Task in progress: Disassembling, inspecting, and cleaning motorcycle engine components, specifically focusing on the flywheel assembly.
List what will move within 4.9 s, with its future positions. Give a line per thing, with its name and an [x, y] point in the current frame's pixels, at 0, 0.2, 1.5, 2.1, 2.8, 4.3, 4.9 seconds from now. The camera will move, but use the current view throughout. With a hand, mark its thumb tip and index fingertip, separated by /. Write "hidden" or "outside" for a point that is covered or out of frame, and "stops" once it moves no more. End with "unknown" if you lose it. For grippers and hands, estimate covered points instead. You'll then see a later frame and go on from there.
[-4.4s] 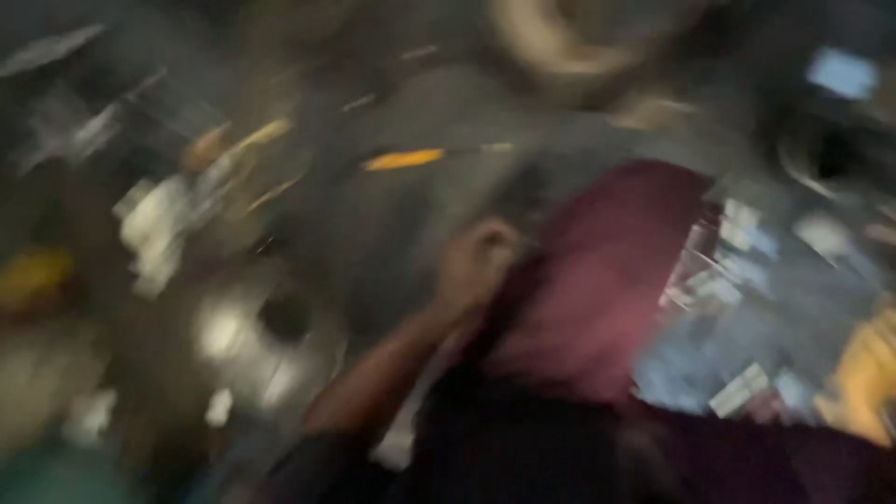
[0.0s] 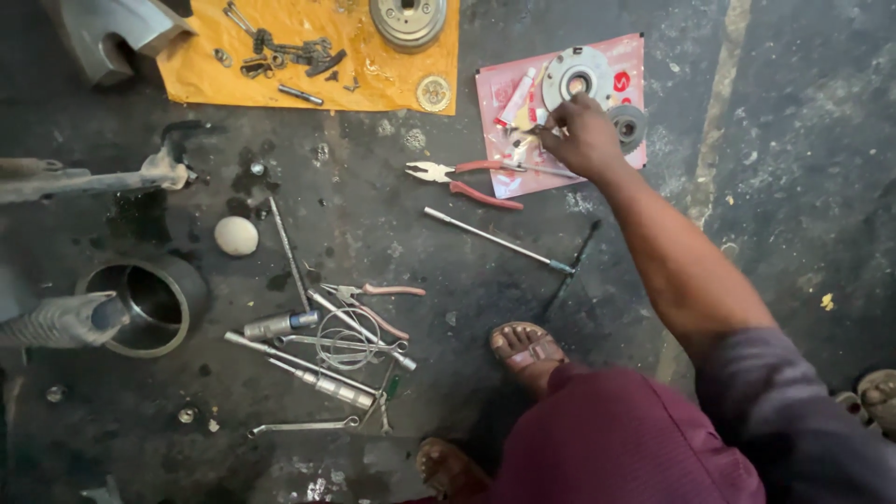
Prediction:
red-handled combination pliers: [455, 176] [455, 176] [455, 176] [455, 176] [438, 177] [388, 347] [398, 326]
dark gray rag: hidden hidden [427, 352] [420, 381] [354, 401] [312, 480] [315, 457]
small flat metal lever: [538, 129] [529, 161] [454, 309] [449, 347] [370, 369] [286, 413] [318, 384]
right hand: [542, 134]/[555, 126] [545, 164]/[546, 161] [471, 320]/[459, 297] [479, 353]/[460, 322] [469, 216]/[466, 186] [431, 402]/[378, 388] [398, 352]/[378, 328]

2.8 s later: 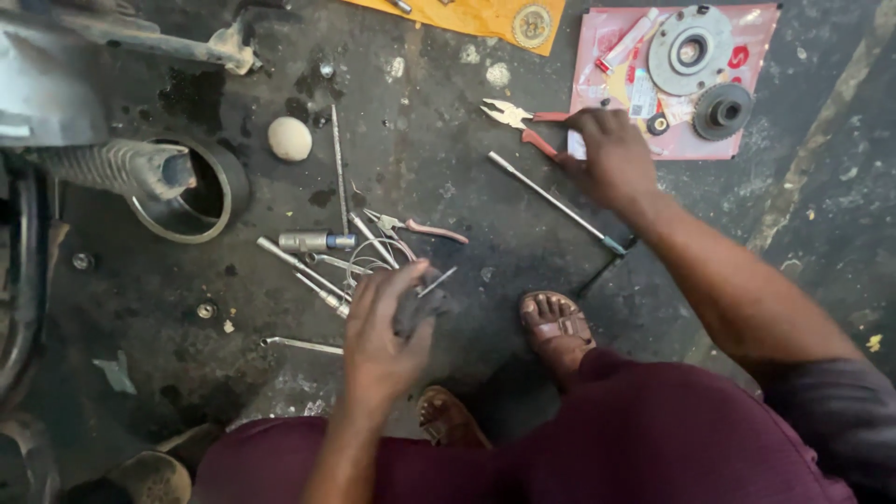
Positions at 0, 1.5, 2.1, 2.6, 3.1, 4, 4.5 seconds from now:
red-handled combination pliers: [528, 123] [436, 285] [447, 271] [443, 275] [443, 295] [441, 290] [442, 284]
dark gray rag: [416, 308] [362, 370] [367, 352] [368, 342] [373, 354] [365, 355] [370, 348]
small flat metal lever: [437, 281] [255, 385] [321, 341] [345, 317] [335, 328] [322, 330] [333, 322]
left hand: [430, 311]/[427, 269] [349, 340]/[337, 311] [364, 332]/[356, 308] [368, 320]/[361, 300] [373, 327]/[368, 303] [363, 330]/[356, 308] [368, 326]/[361, 303]
right hand: [556, 164]/[562, 132] [485, 332]/[439, 303] [457, 281]/[443, 254] [461, 287]/[446, 263] [470, 313]/[423, 287] [478, 303]/[438, 285] [482, 296]/[450, 286]

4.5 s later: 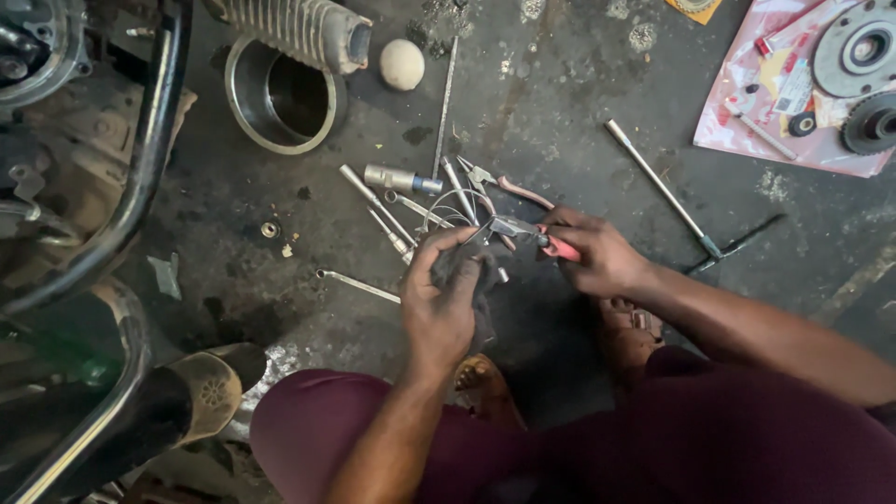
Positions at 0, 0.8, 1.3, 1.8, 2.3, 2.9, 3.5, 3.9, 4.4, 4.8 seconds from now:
red-handled combination pliers: [540, 238] [616, 189] [603, 198] [558, 222] [872, 116] [850, 106] stops
dark gray rag: [472, 280] [491, 256] [488, 272] [540, 272] [576, 271] [595, 238] [598, 232] [613, 221] [589, 238] [575, 242]
small flat metal lever: [483, 231] [517, 255] [546, 276] [595, 241] [628, 217] [786, 140] [805, 95] stops
thin rod in clear plastic sleeve: [763, 134] [763, 134] [763, 134] [763, 134] [763, 134] [763, 134] [763, 134] [763, 134] [763, 134] [727, 150]
left hand: [475, 258]/[472, 234] [493, 253]/[495, 220] [533, 293]/[535, 304] [549, 298]/[566, 281] [595, 233]/[594, 215] [625, 218]/[621, 201] [576, 212]/[585, 194] [590, 180]/[602, 162] [573, 213]/[571, 208] [571, 235]/[587, 214]
right hand: [570, 262]/[540, 245] [580, 247]/[562, 211] [571, 279]/[557, 248] [565, 270]/[561, 261] [868, 141]/outside [778, 143]/[766, 144] [649, 201]/[643, 185] [619, 250]/[615, 205] [635, 260]/[628, 237] [761, 141]/[772, 124]

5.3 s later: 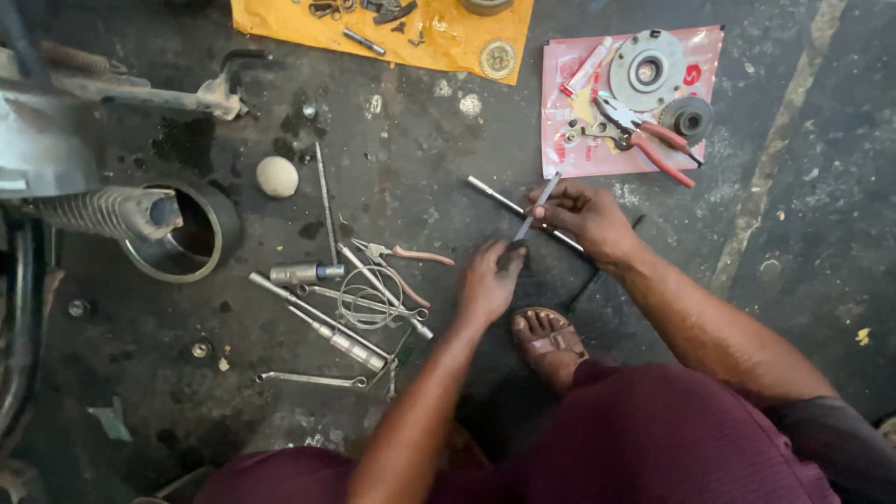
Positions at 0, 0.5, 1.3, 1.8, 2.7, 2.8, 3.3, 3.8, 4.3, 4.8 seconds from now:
thin rod in clear plastic sleeve: [538, 207] [560, 173] [543, 193] [543, 201] [537, 213] [541, 209] [537, 215] [533, 220] [502, 236] [495, 245]
left hand: [528, 251]/[516, 249] [507, 255]/[511, 242] [510, 238]/[503, 235] [511, 247]/[506, 244] [501, 263]/[494, 261] [503, 263]/[496, 261] [496, 269]/[491, 267] [504, 273]/[500, 270] [488, 233]/[479, 204] [474, 232]/[468, 232]
right hand: [541, 210]/[535, 197] [558, 183]/[554, 175] [547, 197]/[541, 185] [549, 200]/[542, 189] [568, 185]/[563, 174] [564, 190]/[559, 180] [571, 179]/[567, 172] [544, 210]/[538, 204] [514, 261]/[514, 244] [508, 265]/[505, 243]

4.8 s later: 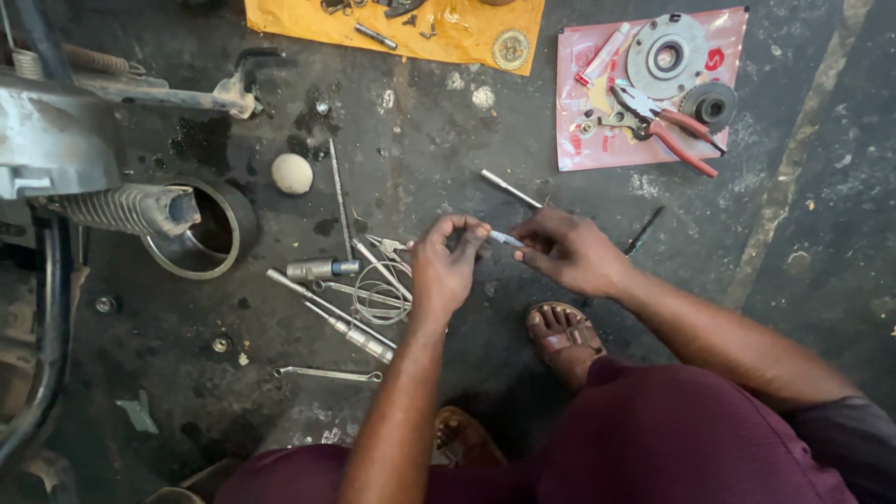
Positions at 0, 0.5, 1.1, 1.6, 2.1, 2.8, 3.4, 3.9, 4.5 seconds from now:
dark gray rag: hidden hidden [318, 329] hidden hidden hidden [237, 253] [400, 230] [397, 224]
thin rod in clear plastic sleeve: [505, 239] [498, 242] [347, 271] hidden hidden hidden hidden hidden hidden
short steel tube pin: [375, 36] [375, 36] [375, 36] [375, 36] [375, 36] [375, 36] [386, 63] [415, 264] hidden
left hand: [485, 227]/[479, 227] [462, 233]/[466, 239] [304, 316]/[293, 301] unknown
right hand: [519, 260]/[516, 237] [529, 250]/[521, 237] [611, 180]/[616, 173] [615, 151]/[611, 136] [586, 104]/[592, 94] [399, 53]/[404, 41] [430, 79]/[442, 74] [459, 238]/[461, 217] [465, 212]/[464, 209]

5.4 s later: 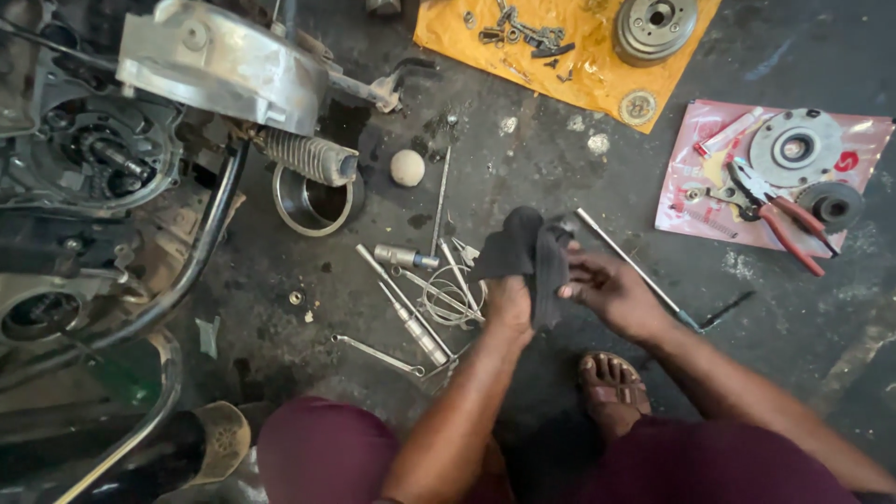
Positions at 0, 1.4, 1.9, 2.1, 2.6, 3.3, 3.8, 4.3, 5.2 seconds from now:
dark gray rag: [525, 256] [547, 251] [575, 223] [561, 227] [576, 328] stops
short steel tube pin: hidden hidden [584, 258] [578, 253] [600, 256] [568, 272] [586, 286] stops
left hand: [520, 228]/[553, 235] [526, 247]/[548, 230] [556, 246]/[555, 215] [540, 240]/[552, 225] [528, 309]/[526, 274] [576, 280]/[578, 256] [578, 293]/[584, 270] [562, 306]/[583, 279] [590, 283]/[603, 290]
right hand: [564, 294]/[554, 267] [575, 285]/[581, 279] [589, 276]/[591, 241] [586, 269]/[586, 249] [624, 254]/[612, 247] [628, 271]/[626, 253] [616, 295]/[621, 282] [625, 301]/[616, 292] [591, 327]/[600, 251]

